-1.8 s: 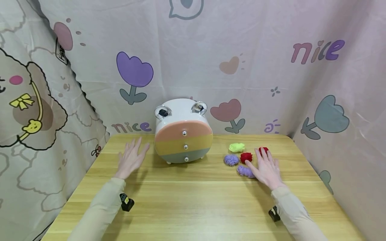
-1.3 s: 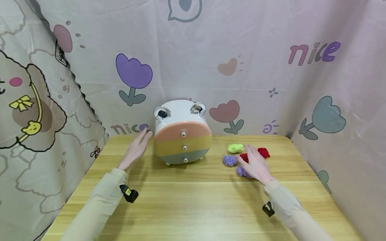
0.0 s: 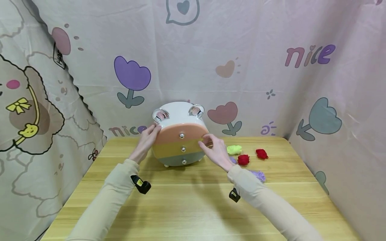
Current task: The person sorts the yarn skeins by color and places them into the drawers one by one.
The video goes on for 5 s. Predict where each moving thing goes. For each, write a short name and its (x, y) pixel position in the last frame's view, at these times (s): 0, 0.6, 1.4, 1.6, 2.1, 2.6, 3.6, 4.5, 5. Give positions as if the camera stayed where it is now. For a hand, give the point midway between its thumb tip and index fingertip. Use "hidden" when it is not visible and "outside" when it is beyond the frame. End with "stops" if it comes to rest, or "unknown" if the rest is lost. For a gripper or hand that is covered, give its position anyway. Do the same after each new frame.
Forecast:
peach-pink drawer: (181, 133) (181, 133) (180, 133) (181, 133) (181, 133) (181, 135) (184, 142) (185, 148) (185, 148)
right hand: (196, 141) (183, 140) (177, 138) (177, 138) (177, 138) (177, 141) (180, 151) (182, 157) (183, 158)

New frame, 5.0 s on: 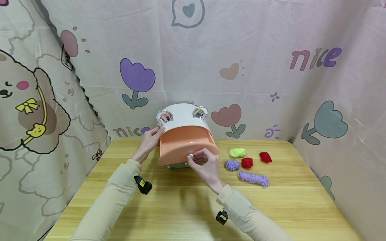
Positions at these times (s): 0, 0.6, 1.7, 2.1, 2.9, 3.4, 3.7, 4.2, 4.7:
long purple yarn skein: (254, 178) (254, 178) (254, 178) (254, 178) (253, 178) (252, 177) (253, 172) (252, 159) (243, 144)
right hand: (186, 159) (193, 158) (253, 167) (258, 174) (257, 183) (258, 180) (259, 177) (258, 165) (249, 149)

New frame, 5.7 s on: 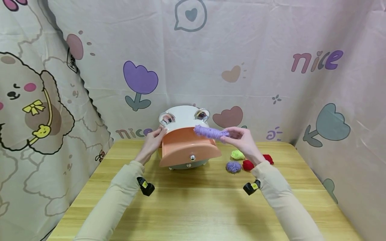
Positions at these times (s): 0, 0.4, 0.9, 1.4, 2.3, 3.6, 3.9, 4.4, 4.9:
long purple yarn skein: (210, 133) (199, 132) (189, 133) (176, 146) stops
right hand: (218, 137) (206, 135) (196, 136) (193, 134) (206, 130) (228, 154) (231, 160) (232, 164) (232, 167)

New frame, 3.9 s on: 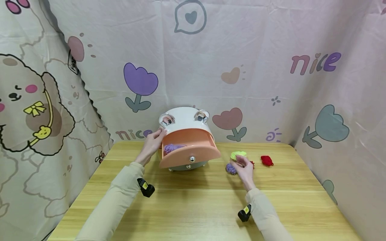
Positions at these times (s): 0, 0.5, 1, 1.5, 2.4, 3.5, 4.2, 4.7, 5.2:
small purple yarn ball: (232, 169) (234, 169) (234, 169) (234, 169) (232, 170) (233, 161) (230, 148) (223, 139) (213, 135)
right hand: (230, 161) (232, 165) (231, 168) (232, 169) (231, 172) (231, 163) (227, 149) (220, 142) (211, 137)

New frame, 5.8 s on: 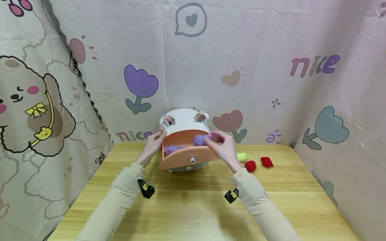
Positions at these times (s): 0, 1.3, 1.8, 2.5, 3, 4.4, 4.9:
right hand: (203, 137) (213, 140) (211, 149) (199, 162) (190, 164) (186, 160) (185, 155)

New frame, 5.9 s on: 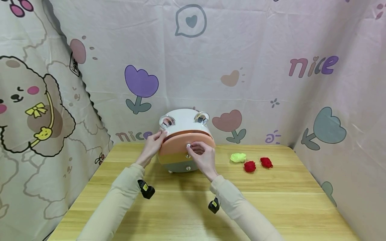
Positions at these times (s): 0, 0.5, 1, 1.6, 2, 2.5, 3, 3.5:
right hand: (184, 148) (183, 146) (183, 145) (183, 144) (183, 144) (184, 147) (186, 156) (184, 158)

